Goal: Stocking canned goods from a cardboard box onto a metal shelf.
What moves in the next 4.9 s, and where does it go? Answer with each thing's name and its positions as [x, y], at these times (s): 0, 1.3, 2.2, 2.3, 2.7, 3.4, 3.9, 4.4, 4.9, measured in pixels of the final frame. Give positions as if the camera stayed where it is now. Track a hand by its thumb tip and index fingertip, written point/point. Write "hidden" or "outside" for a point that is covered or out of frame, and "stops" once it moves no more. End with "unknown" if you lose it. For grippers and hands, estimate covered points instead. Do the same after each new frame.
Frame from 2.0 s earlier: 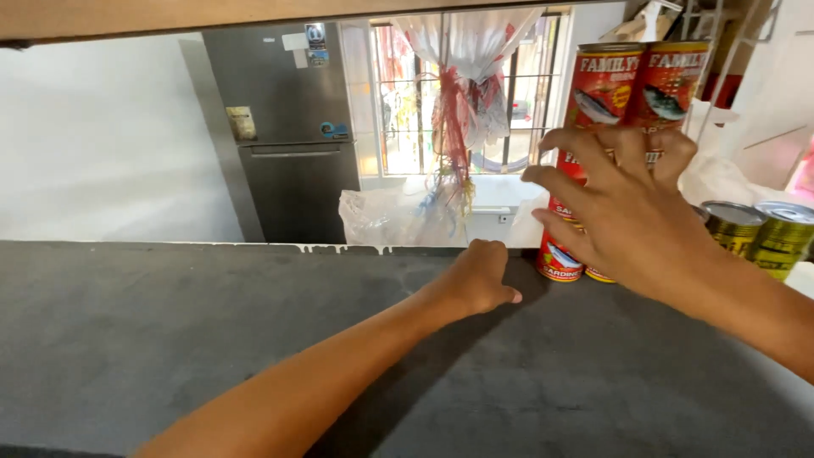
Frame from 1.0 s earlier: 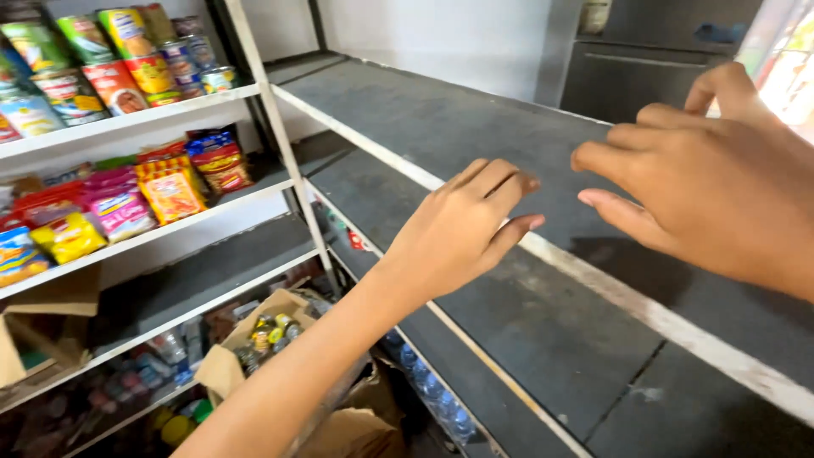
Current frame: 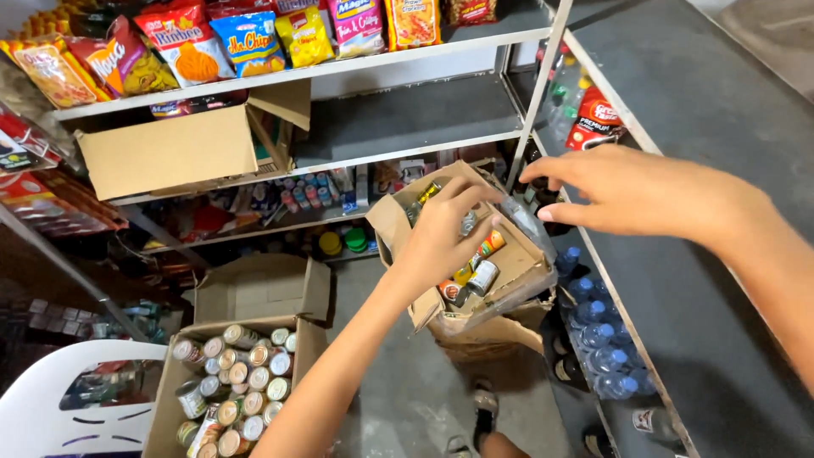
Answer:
white Century tuna can: hidden [446, 225] [426, 237] [425, 248] [416, 254] [426, 261] [426, 247] [424, 244] [407, 278]
white Century tuna can: hidden [442, 253] [442, 253] [442, 253] [443, 257] [433, 217] [425, 213] [422, 212] [404, 246]
left hand: [498, 220]/[498, 199] [423, 248]/[423, 246] [434, 243]/[416, 225] [430, 247]/[422, 236] [412, 245]/[415, 244] [423, 243]/[431, 251] [427, 228]/[433, 235] [419, 219]/[429, 225] [401, 253]/[410, 260]
right hand: [537, 220]/[524, 177] [458, 234]/[444, 219] [425, 246]/[424, 232] [427, 244]/[427, 246] [436, 271]/[448, 249] [437, 219]/[427, 219] [428, 219]/[422, 212] [425, 218]/[421, 212] [475, 242]/[473, 242]

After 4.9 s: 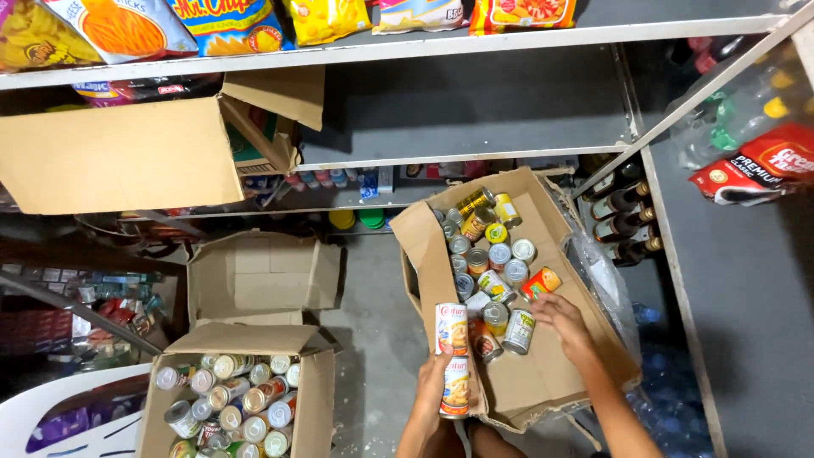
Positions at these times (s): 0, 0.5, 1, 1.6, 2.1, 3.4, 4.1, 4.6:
white Century tuna can: [454, 387] [450, 380] [461, 365] [461, 363] [460, 361] [464, 355] [463, 356] [455, 353]
white Century tuna can: [452, 329] [445, 327] [460, 313] [460, 314] [456, 313] [463, 307] [462, 309] [447, 306]
left hand: [447, 346]/[457, 347] [440, 342]/[451, 353] [456, 329]/[466, 337] [457, 327]/[468, 336] [450, 326]/[461, 339] [460, 321]/[468, 330] [460, 323]/[470, 331] [443, 321]/[455, 331]
right hand: [543, 302]/[538, 296] [491, 299]/[495, 291] [499, 281]/[503, 260] [516, 280]/[528, 251] [457, 296]/[463, 269] [506, 270]/[505, 243] [495, 257]/[498, 239] [470, 276]/[457, 260]

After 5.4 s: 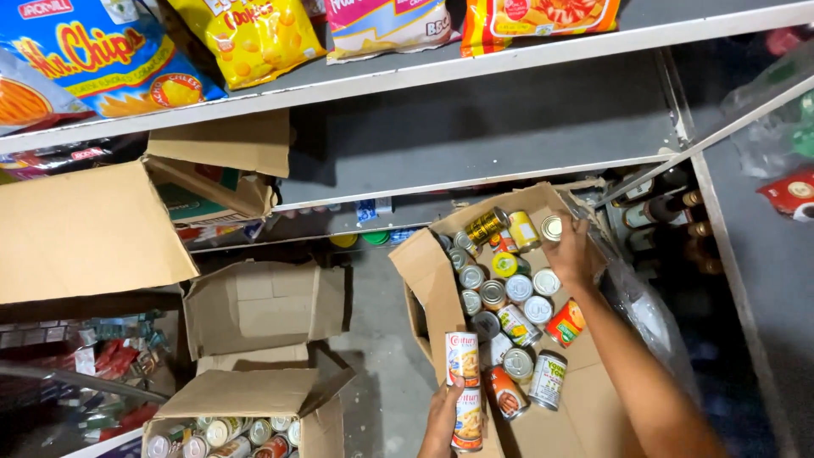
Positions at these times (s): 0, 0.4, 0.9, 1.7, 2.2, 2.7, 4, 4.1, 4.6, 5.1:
white Century tuna can: [467, 419] [475, 416] [483, 420] [480, 430] [482, 439] [480, 445] [463, 407] [473, 411] [507, 440] [530, 454]
white Century tuna can: [463, 360] [471, 357] [482, 363] [477, 370] [481, 378] [475, 386] [422, 354] [434, 354] [479, 358] [514, 355]
red and orange San Marino can: [567, 322] [567, 322] [567, 318] [574, 343] [557, 352] [558, 388] outside outside outside outside
brown and yellow can with gold lid: [555, 229] [548, 245] stops
left hand: [459, 377]/[469, 376] [469, 375]/[480, 381] [477, 382]/[487, 390] [472, 391]/[484, 400] [475, 398]/[488, 406] [470, 406]/[488, 423] [429, 375]/[453, 368] [437, 378]/[458, 367] [477, 393]/[507, 394] [498, 394]/[547, 408]
right hand: [547, 243]/[558, 211] [553, 261]/[544, 232] [551, 331]/[577, 275] [596, 311]/[561, 317] [559, 345]/[548, 331] [547, 398]/[566, 368] outside/[522, 447] outside/[514, 441] outside outside

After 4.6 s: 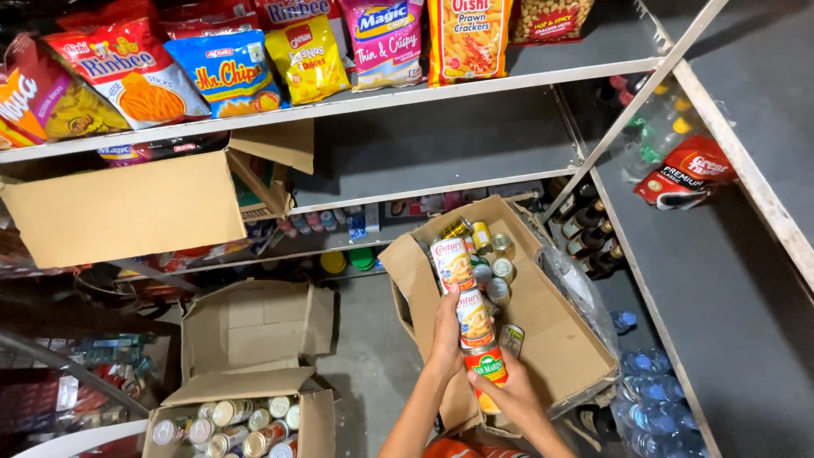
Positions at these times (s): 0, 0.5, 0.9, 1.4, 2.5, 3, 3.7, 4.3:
white Century tuna can: [473, 319] [486, 311] [496, 310] [516, 354] outside [440, 413] [472, 415] outside
white Century tuna can: [453, 266] [473, 248] [482, 243] [539, 286] [568, 419] [452, 352] [496, 360] outside
red and orange San Marino can: [487, 374] [495, 369] [502, 365] [591, 352] [640, 404] [532, 377] [532, 390] [532, 390]
left hand: [452, 286]/[472, 293] [464, 270]/[496, 285] [476, 264]/[499, 272] [516, 302]/[534, 315] [548, 435]/[557, 444] [440, 370]/[453, 385] [483, 372]/[490, 388] outside
right hand: [471, 375]/[476, 355] [477, 366]/[484, 342] [479, 365]/[490, 338] [570, 340]/[578, 331] [615, 378]/[617, 369] [516, 389]/[524, 344] [527, 362]/[511, 359] outside

